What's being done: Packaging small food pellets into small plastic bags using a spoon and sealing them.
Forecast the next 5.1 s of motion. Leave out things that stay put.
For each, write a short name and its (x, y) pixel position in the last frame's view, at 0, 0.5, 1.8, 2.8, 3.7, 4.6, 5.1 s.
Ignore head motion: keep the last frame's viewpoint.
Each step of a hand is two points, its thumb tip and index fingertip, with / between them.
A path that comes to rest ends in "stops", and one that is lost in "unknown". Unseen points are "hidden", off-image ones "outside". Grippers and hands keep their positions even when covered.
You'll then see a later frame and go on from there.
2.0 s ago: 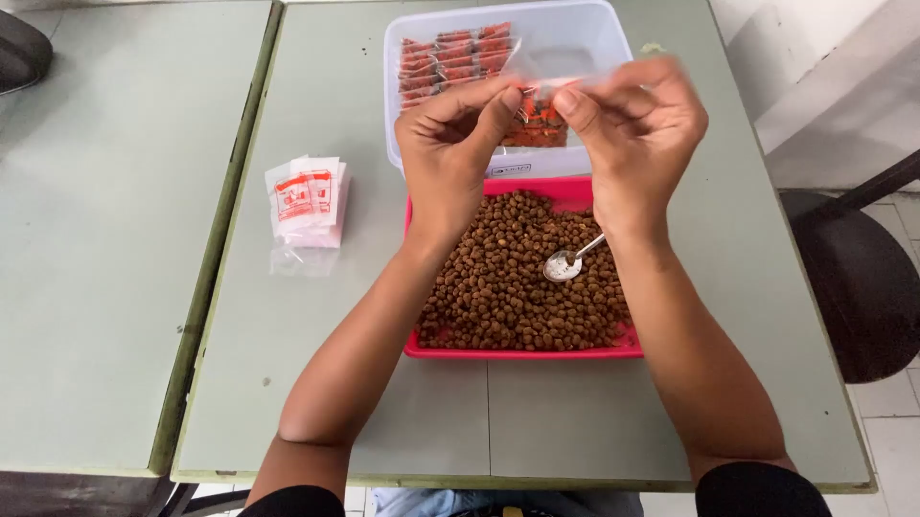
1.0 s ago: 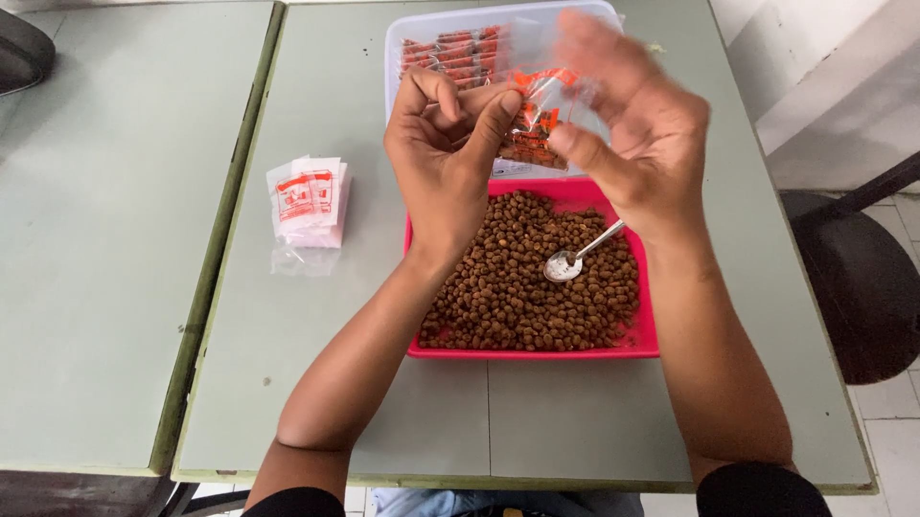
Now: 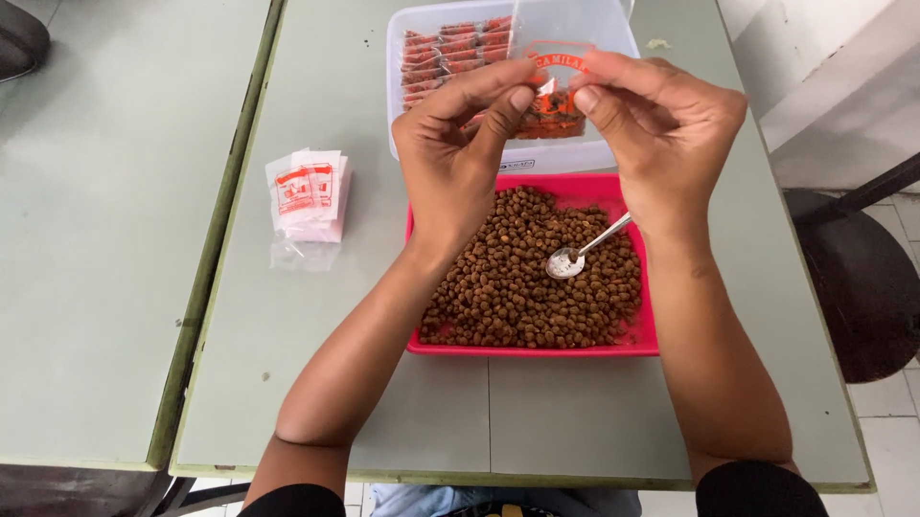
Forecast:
small clear plastic bag with orange print: (553, 98) (551, 98) (544, 104) (561, 97) (579, 93) (509, 92) (503, 91)
left hand: (528, 95)/(529, 67) (524, 96)/(524, 68) (503, 82)/(505, 76) (548, 142)/(535, 71) (550, 123)/(529, 46) (472, 255)/(477, 245) (473, 259)/(476, 249)
right hand: (579, 86)/(589, 59) (577, 77)/(585, 70) (537, 128)/(560, 81) (565, 125)/(564, 78) (577, 123)/(589, 85) (516, 106)/(519, 91) (506, 110)/(523, 71)

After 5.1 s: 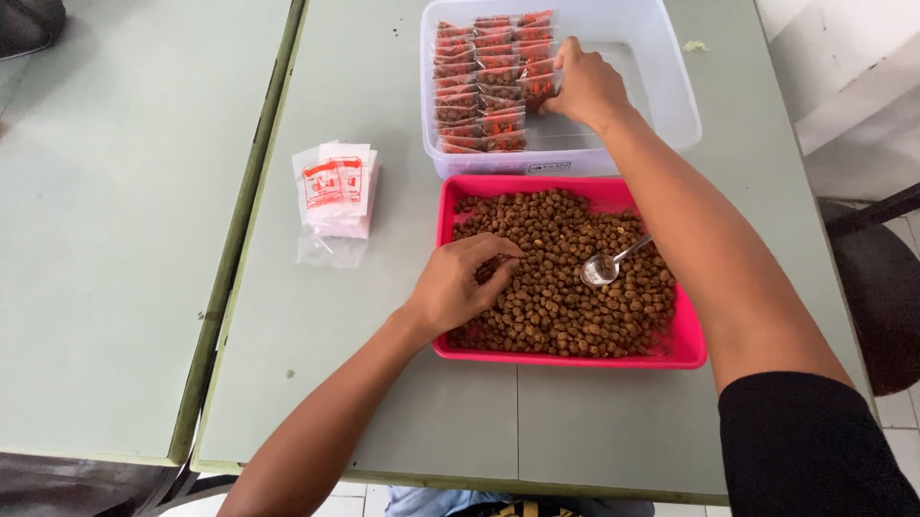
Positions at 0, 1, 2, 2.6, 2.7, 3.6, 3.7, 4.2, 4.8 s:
small clear plastic bag with orange print: (540, 89) (541, 95) (549, 110) stops
small clear plastic bag with orange print: (323, 184) (323, 184) (323, 184) (324, 189) (327, 188) (308, 185) (321, 161) (449, 239) (479, 244)
metal spoon: (630, 251) (630, 251) (630, 251) (630, 251) (630, 251) (630, 251) (630, 251) (647, 249) (659, 251)
left hand: (514, 265)/(518, 255) (512, 264)/(519, 258) (320, 159)/(310, 142) (317, 168)/(300, 187) (322, 170)/(305, 186) (286, 144)/(268, 165) (297, 148)/(288, 157) (461, 215)/(443, 224) (454, 208)/(465, 207)
right hand: (541, 108)/(561, 69) (541, 118)/(575, 46) (637, 87)/(648, 84) (753, 183)/(761, 190) (759, 187)/(766, 192) (761, 187)/(769, 190) (752, 182)/(754, 181) (685, 210)/(688, 202) (686, 212)/(702, 200)

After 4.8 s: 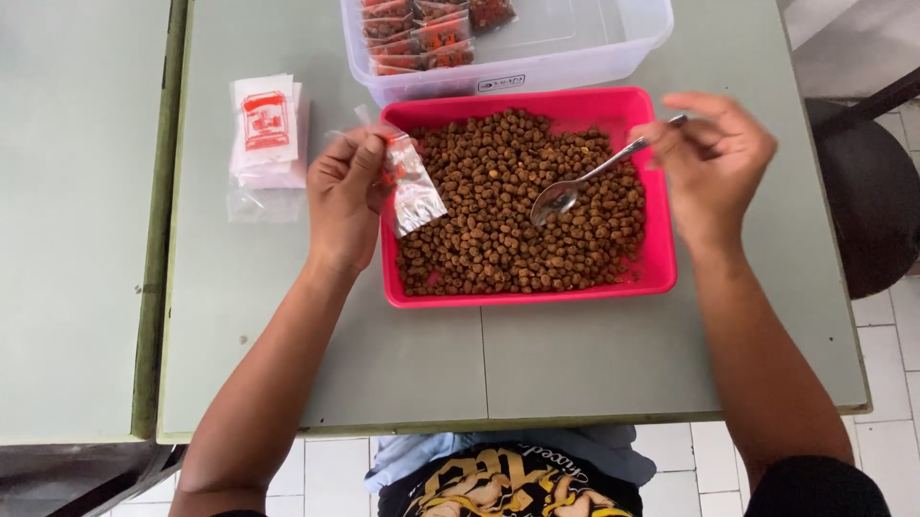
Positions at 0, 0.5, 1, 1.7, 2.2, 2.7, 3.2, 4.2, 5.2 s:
small clear plastic bag with orange print: (405, 180) (407, 182) (405, 172) (407, 172) (415, 171) (407, 167) (406, 167) (450, 193) (456, 207)
metal spoon: (607, 167) (652, 141) (634, 120) (636, 131) (630, 127) (640, 129) (653, 130) (634, 146) (602, 165)
left hand: (375, 139)/(389, 138) (398, 156)/(404, 158) (385, 150)/(387, 154) (416, 162)/(416, 165) (407, 157)/(432, 166) (417, 160)/(421, 176) (418, 162)/(422, 171) (464, 204)/(465, 189) (471, 214)/(452, 185)
right hand: (640, 119)/(659, 102) (695, 97)/(697, 109) (669, 98)/(661, 103) (696, 116)/(676, 120) (667, 104)/(650, 114) (689, 102)/(670, 99) (708, 100)/(687, 96) (684, 117)/(669, 106) (661, 131)/(644, 126)

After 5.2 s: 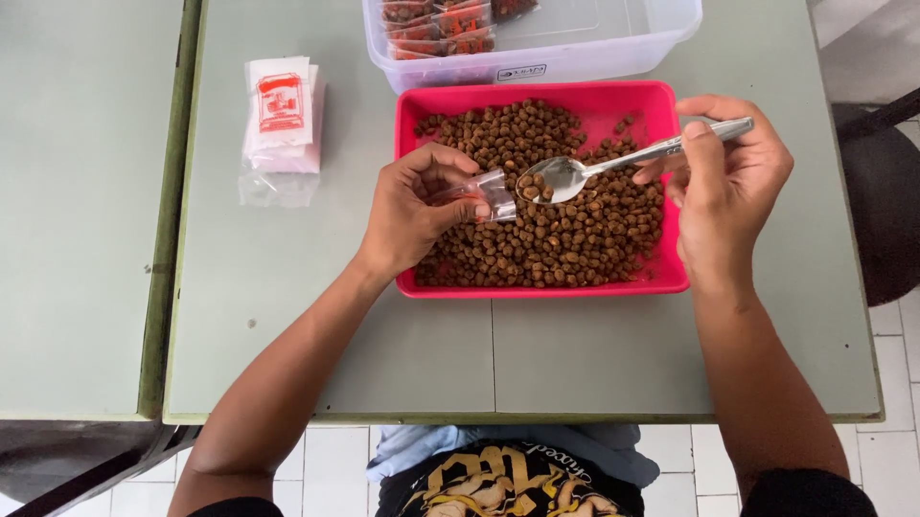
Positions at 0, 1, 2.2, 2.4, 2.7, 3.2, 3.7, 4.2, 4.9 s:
small clear plastic bag with orange print: (474, 197) (487, 199) (501, 197) (507, 213) (504, 206) (504, 209) (503, 214) (497, 209) (475, 168)
metal spoon: (627, 159) (594, 173) (575, 194) (575, 179) (586, 178) (587, 181) (575, 191) (579, 192) (682, 110)
left hand: (488, 205)/(471, 175) (494, 213)/(487, 185) (503, 244)/(502, 203) (508, 272)/(518, 213) (508, 269)/(517, 224) (503, 266)/(516, 227) (496, 253)/(522, 216) (507, 251)/(523, 201) (484, 199)/(490, 140)
right hand: (691, 125)/(673, 120) (646, 140)/(630, 140) (619, 179)/(598, 179) (635, 162)/(614, 162) (662, 167)/(633, 169) (662, 170)/(627, 174) (651, 184)/(618, 188) (638, 185)/(607, 189) (756, 87)/(738, 94)

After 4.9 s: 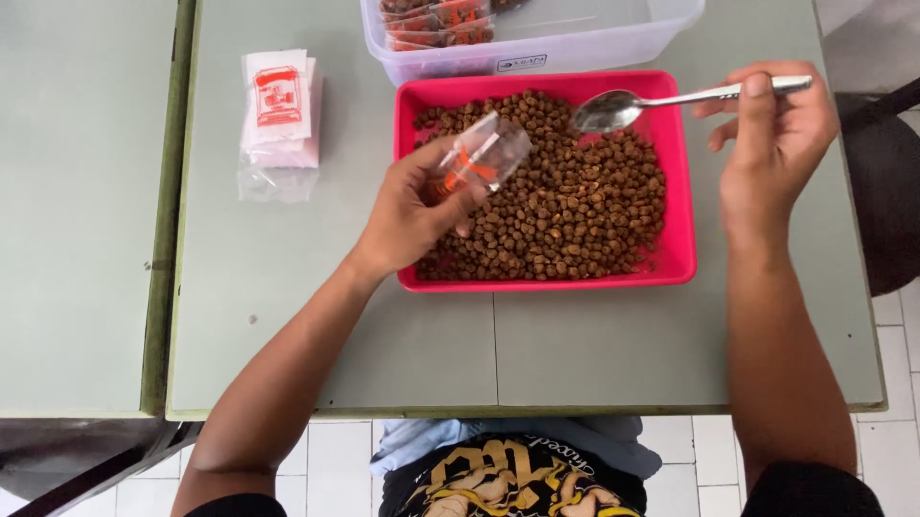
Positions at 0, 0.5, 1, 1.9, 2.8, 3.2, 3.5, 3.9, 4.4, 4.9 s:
small clear plastic bag with orange print: (474, 161) (461, 155) (459, 157) (457, 154) (458, 155) (458, 155) (459, 155) (460, 154) (466, 162) (488, 189)
metal spoon: (683, 99) (696, 88) (637, 138) (635, 142) (639, 138) (644, 132) (644, 129) (645, 123) (648, 130) (661, 143)
left hand: (483, 192)/(489, 132) (488, 204)/(478, 131) (483, 200)/(476, 143) (480, 200)/(475, 140) (482, 197)/(475, 143) (482, 198)/(475, 144) (480, 198)/(477, 143) (483, 198)/(476, 139) (486, 205)/(480, 151) (499, 228)/(500, 168)
right hand: (758, 75)/(740, 83) (746, 70)/(724, 79) (667, 105)/(652, 123) (689, 92)/(669, 114) (694, 91)/(675, 111) (697, 88)/(679, 108) (697, 88)/(678, 107) (701, 85)/(679, 105) (709, 88)/(692, 102) (743, 97)/(726, 103)

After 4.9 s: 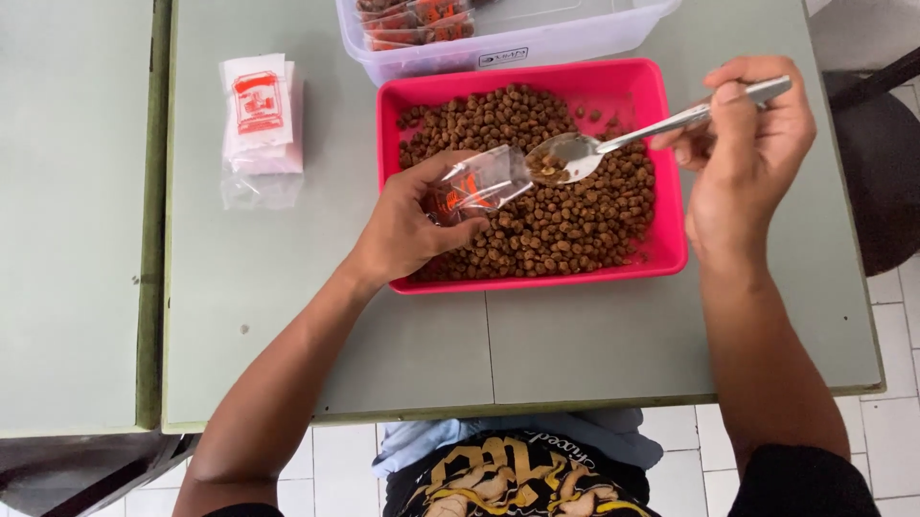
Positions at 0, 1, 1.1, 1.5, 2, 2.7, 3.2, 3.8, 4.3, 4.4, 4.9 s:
small clear plastic bag with orange print: (474, 187) (454, 154) (448, 148) (427, 139) stops
metal spoon: (647, 132) (681, 75) (685, 71) (616, 91) (584, 160) (678, 76) (607, 149) (605, 157) (606, 141) (609, 138) (616, 136)
left hand: (488, 225)/(486, 165) (475, 210)/(464, 147) (472, 202)/(460, 142) (455, 185)/(438, 123) stops
right hand: (729, 82)/(711, 88) (775, 71)/(755, 75) (759, 58)/(736, 68) (657, 83)/(639, 82) (615, 153)/(598, 156) (727, 58)/(700, 71) (632, 114)/(608, 141) (639, 113)/(621, 134) (655, 95)/(628, 118) (658, 93)/(633, 116) (667, 89)/(646, 109)

